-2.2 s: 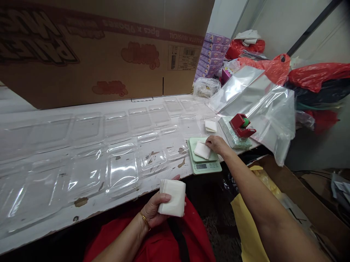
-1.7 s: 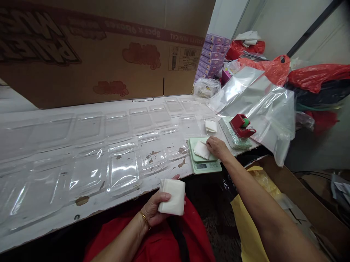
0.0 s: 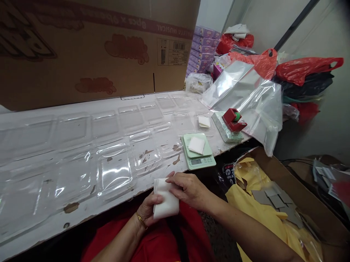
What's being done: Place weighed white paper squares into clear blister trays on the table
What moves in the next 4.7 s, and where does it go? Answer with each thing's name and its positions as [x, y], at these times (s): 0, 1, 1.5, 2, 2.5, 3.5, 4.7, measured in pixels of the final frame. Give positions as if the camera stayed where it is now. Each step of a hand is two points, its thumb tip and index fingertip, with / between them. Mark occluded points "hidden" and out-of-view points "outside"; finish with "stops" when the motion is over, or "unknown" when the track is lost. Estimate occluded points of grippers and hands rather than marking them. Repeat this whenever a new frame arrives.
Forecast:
thick stack of white paper squares: [166, 199] [162, 197] [161, 193] [163, 192] [162, 192] [152, 194] [151, 183]
small batch of white paper squares: [197, 145] [197, 145] [197, 145] [197, 145] [195, 145] [167, 145] [165, 140]
left hand: [163, 199]/[174, 183] [155, 198]/[166, 174] [155, 195]/[167, 173] [158, 193]/[169, 173] [158, 193]/[168, 173] [146, 196]/[157, 172] [145, 184]/[158, 174]
right hand: [173, 189]/[165, 184] [174, 190]/[167, 190] [200, 140]/[200, 141] [209, 137]/[208, 133] [198, 143]/[200, 133] [167, 140]/[165, 136] [161, 202]/[152, 199]

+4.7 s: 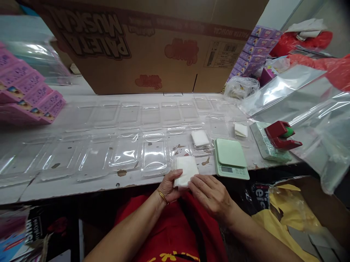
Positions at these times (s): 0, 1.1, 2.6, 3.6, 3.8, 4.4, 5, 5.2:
thick stack of white paper squares: [186, 172] [181, 174] [189, 182] [196, 175] [196, 177] [196, 182] stops
small batch of white paper squares: hidden hidden hidden [218, 165] [232, 153] [233, 150] stops
left hand: [182, 171]/[192, 166] [178, 173]/[184, 160] [188, 184]/[190, 159] [195, 177]/[202, 164] [195, 179]/[200, 164] [196, 182]/[199, 167] stops
right hand: [196, 192]/[188, 186] [205, 137]/[202, 137] [199, 178]/[192, 169] [227, 157]/[226, 156] [238, 146]/[238, 148] [252, 145]/[249, 142] [235, 158]/[234, 153] [233, 159]/[230, 157]

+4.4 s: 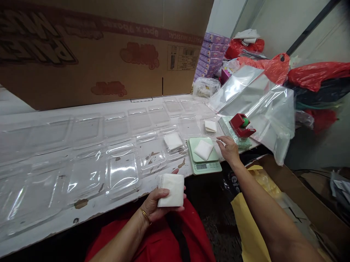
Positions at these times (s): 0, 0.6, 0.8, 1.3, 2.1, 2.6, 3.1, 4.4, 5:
thick stack of white paper squares: [171, 191] [171, 191] [171, 191] [171, 191] [170, 190] [171, 199] [170, 198] hidden [175, 207]
small batch of white paper squares: [204, 150] [204, 150] [204, 150] [204, 150] [202, 151] [205, 149] [205, 149] [187, 124] [189, 126]
left hand: [169, 192]/[174, 174] [169, 193]/[175, 174] [169, 194]/[175, 174] [169, 192]/[174, 174] [169, 192]/[174, 174] [163, 196]/[178, 183] [169, 201]/[174, 178] unknown
right hand: [219, 141]/[217, 139] [206, 157]/[205, 151] [204, 158]/[202, 156] [205, 156]/[203, 156] [207, 150]/[208, 152] [180, 193]/[174, 186] [206, 149]/[206, 142] [189, 122]/[184, 117] [183, 198]/[174, 185]

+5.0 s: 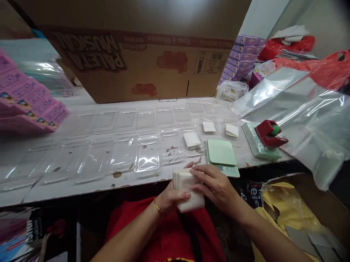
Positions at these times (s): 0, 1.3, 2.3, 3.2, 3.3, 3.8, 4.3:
thick stack of white paper squares: [189, 191] [181, 190] [183, 187] [185, 188] [185, 188] [188, 190] [187, 190]
left hand: [189, 196]/[191, 166] [181, 197]/[184, 164] [183, 190]/[187, 170] [185, 190]/[188, 171] [185, 190]/[188, 171] [190, 197]/[197, 181] [190, 197]/[192, 168]
right hand: [197, 185]/[190, 172] [191, 183]/[184, 182] [224, 148]/[224, 147] [232, 144]/[231, 142] [232, 144]/[230, 142] [197, 183]/[191, 176] [197, 186]/[189, 178]

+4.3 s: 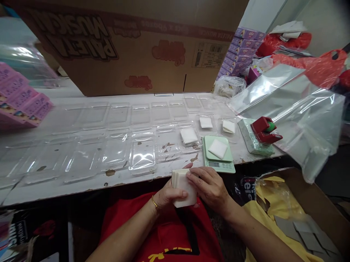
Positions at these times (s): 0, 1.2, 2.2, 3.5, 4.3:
left hand: [187, 195]/[189, 165] [186, 194]/[193, 174] [183, 190]/[184, 169] [184, 194]/[192, 181] [182, 189]/[185, 169]
right hand: [195, 183]/[186, 175] [205, 172]/[204, 174] [232, 141]/[231, 138] [192, 179]/[188, 181] [230, 141]/[229, 138]

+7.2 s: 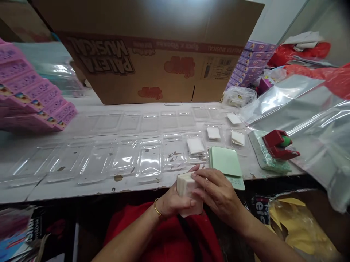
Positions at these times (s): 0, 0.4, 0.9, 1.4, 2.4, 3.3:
thick stack of white paper squares: [190, 194] [182, 199] [191, 192] [189, 193] [188, 193] [185, 190]
small batch of white paper squares: hidden hidden [204, 191] [225, 161] [225, 159] [223, 163]
left hand: [194, 204]/[196, 169] [183, 210]/[190, 172] [193, 195]/[202, 181] [191, 195]/[194, 176] [189, 195]/[194, 178] [187, 190]/[191, 175]
right hand: [199, 190]/[192, 176] [193, 198]/[185, 193] [209, 180]/[212, 182] [226, 152]/[228, 153] [227, 164]/[226, 160] [226, 159]/[226, 154]

